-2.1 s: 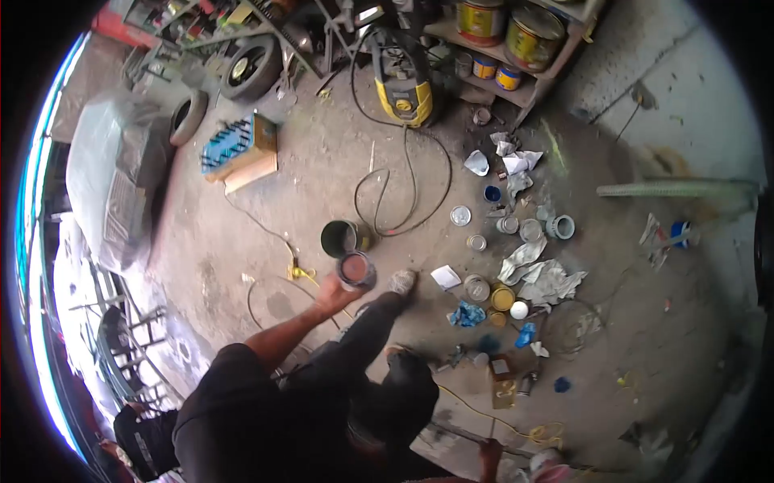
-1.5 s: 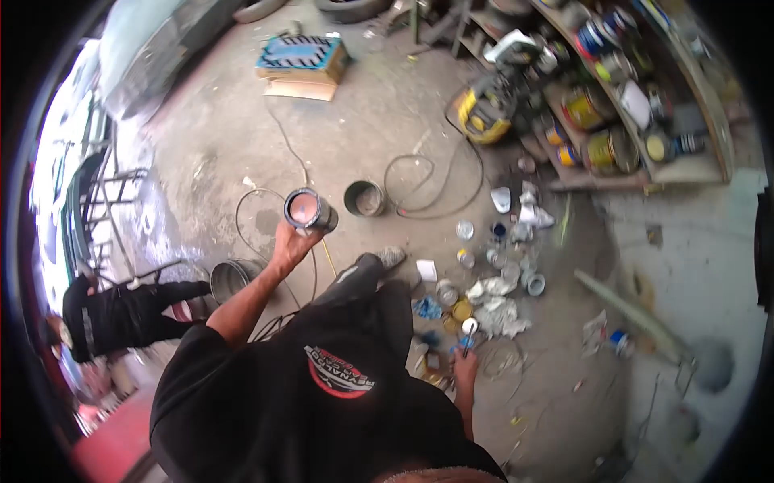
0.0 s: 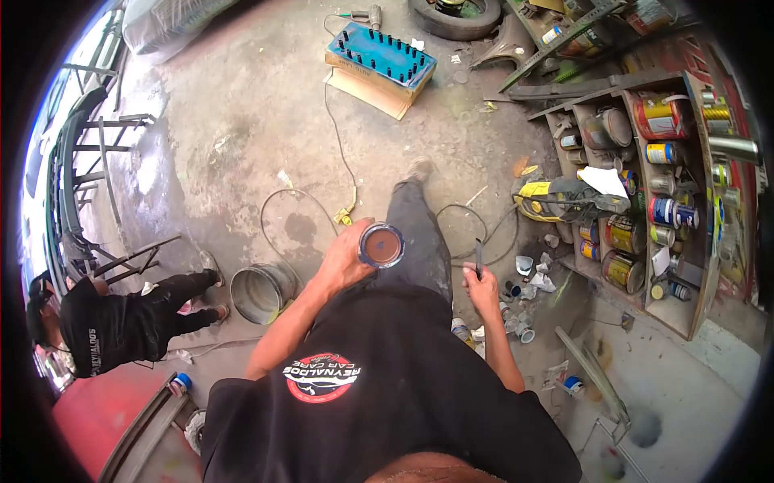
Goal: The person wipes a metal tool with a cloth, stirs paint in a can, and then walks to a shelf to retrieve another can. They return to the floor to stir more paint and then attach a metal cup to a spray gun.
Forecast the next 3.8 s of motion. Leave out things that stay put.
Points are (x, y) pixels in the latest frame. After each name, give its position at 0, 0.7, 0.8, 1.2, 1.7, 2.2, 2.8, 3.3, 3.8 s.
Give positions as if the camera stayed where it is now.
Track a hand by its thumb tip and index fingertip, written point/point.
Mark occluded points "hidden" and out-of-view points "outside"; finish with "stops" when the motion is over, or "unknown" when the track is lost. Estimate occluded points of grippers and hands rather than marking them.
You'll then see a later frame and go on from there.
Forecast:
silver paint can with brown top: (382, 245) (502, 127) (508, 120) (523, 83) (544, 42) (563, 22) (561, 71) (560, 72) (558, 64)
small metal can with silver lid: hidden (483, 138) (488, 132) (506, 101) (524, 70) (536, 52) (549, 28) (546, 35) (545, 35)
flat metal stirring spatula: (479, 257) (537, 194) (536, 184) (564, 123) (552, 38) (576, 25) (573, 71) (572, 72) (570, 64)
left hand: (383, 259)/(377, 228) (498, 131)/(493, 108) (503, 125)/(498, 101) (522, 90)/(515, 70) (528, 49)/(532, 35) (542, 32)/(543, 17) (553, 23)/(544, 7) (547, 28)/(544, 15) (544, 24)/(542, 15)
right hand: (466, 269)/(465, 266) (529, 200)/(526, 203) (531, 192)/(529, 194) (552, 126)/(550, 126) (542, 42)/(555, 37) (563, 28)/(576, 21) (564, 75)/(570, 69) (563, 76)/(569, 71) (559, 68)/(566, 62)

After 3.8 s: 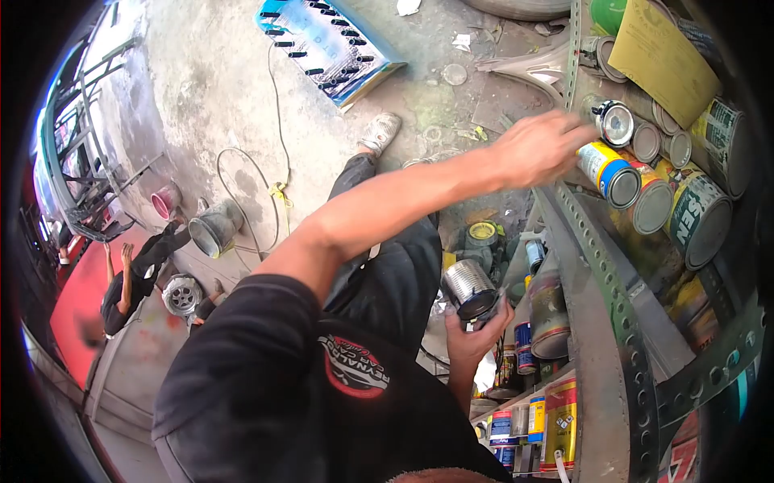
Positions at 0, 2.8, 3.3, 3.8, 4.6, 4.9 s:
silver paint can with brown top: (470, 290) hidden hidden hidden (679, 252) (671, 227)
flat metal stirring spatula: (493, 309) hidden hidden hidden (474, 271) (475, 279)

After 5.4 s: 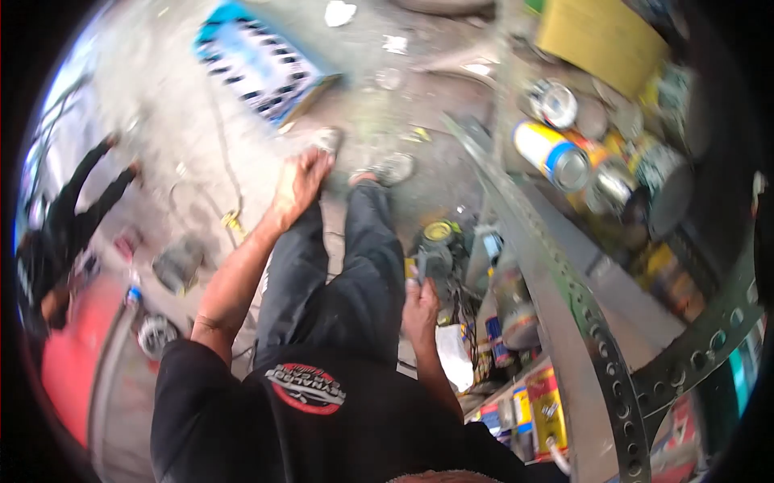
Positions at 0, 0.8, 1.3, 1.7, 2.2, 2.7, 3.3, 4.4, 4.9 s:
flat metal stirring spatula: (421, 270) (386, 284) (301, 292) (232, 286) (297, 273) (309, 285) (255, 315) (265, 312) (246, 309)
left hand: (332, 166)/(328, 170) (236, 256)/(237, 255) (189, 282)/(193, 282) (167, 317)/(169, 311) unknown
right hand: (411, 283)/(414, 271) (381, 304)/(386, 298) (301, 311)/(312, 309) (235, 306)/(246, 299) (301, 294)/(315, 285) (312, 305)/(323, 301) (259, 331)/(268, 330) (266, 329)/(278, 327) (252, 326)/(258, 323)

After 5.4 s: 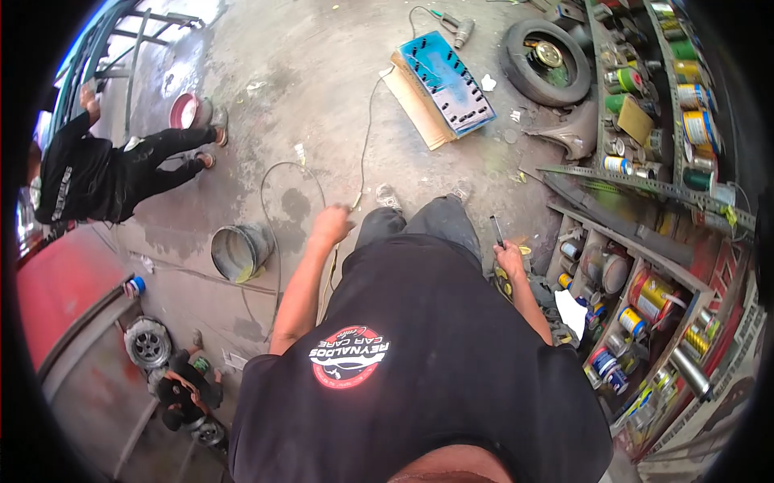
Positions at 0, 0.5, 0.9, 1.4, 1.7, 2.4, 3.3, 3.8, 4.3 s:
flat metal stirring spatula: (497, 232) (492, 228) (508, 202) (548, 227) (542, 204) (512, 203) (507, 205) (525, 213) (574, 210)
left hand: (354, 224)/(348, 211) (315, 243)/(308, 239) (348, 269)/(340, 265) (407, 250)/(396, 244) (398, 260)/(388, 255) (344, 255)/(337, 251) (342, 254)/(336, 250) (356, 256)/(348, 253) (443, 267)/(435, 263)
right hand: (495, 246)/(499, 248) (491, 241)/(494, 243) (510, 217)/(513, 217) (549, 239)/(551, 238) (545, 216)/(547, 215) (514, 217)/(517, 218) (506, 222)/(509, 223) (528, 224)/(531, 226) (574, 221)/(575, 222)

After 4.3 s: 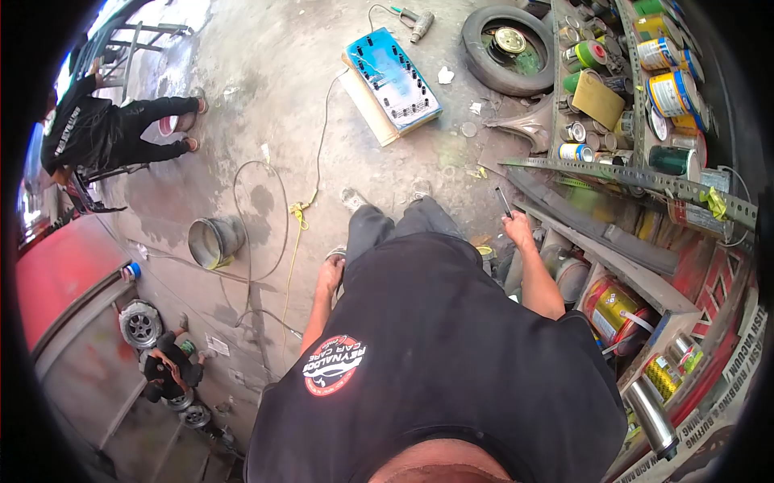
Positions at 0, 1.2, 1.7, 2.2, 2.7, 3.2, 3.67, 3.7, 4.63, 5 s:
flat metal stirring spatula: (504, 203) (419, 190) (341, 153) (281, 97) (260, 82) (267, 83) (261, 108) (262, 109) outside outside
left hand: (343, 260)/(339, 257) (135, 315)/(144, 308) (287, 302)/(285, 302) (230, 233)/(234, 238) (230, 223)/(232, 227) (184, 189)/(186, 191) (170, 166)/(170, 169) (169, 158)/(169, 161) (193, 38)/(193, 40) outside
right hand: (502, 216)/(507, 218) (424, 211)/(431, 208) (346, 171)/(355, 168) (286, 105)/(297, 99) (263, 87)/(274, 83) (265, 93)/(277, 90) (256, 119)/(265, 121) (256, 119)/(264, 121) outside/(275, 1) outside

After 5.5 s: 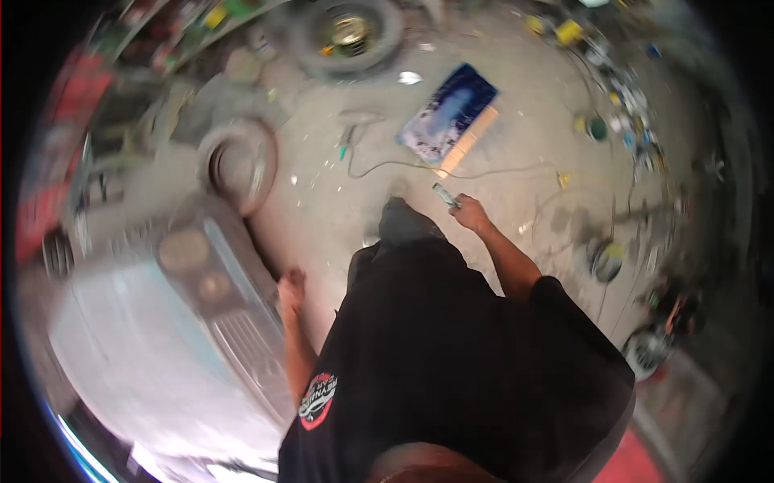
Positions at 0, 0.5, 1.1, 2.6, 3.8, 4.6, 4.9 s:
flat metal stirring spatula: (445, 196) (476, 289) (458, 349) (606, 373) (607, 423) (582, 460) (568, 472)
left hand: (300, 272)/(298, 272) (277, 230)/(273, 230) (443, 209)/(440, 208) (623, 268)/(620, 263) (640, 386)/(640, 384) (601, 441)/(601, 440) (580, 462)/(580, 462)
right hand: (450, 211)/(456, 208) (465, 294)/(465, 298) (451, 350)/(444, 352) (604, 371)/(605, 369) (611, 420)/(609, 418) (586, 458)/(585, 456) (572, 470)/(571, 468)

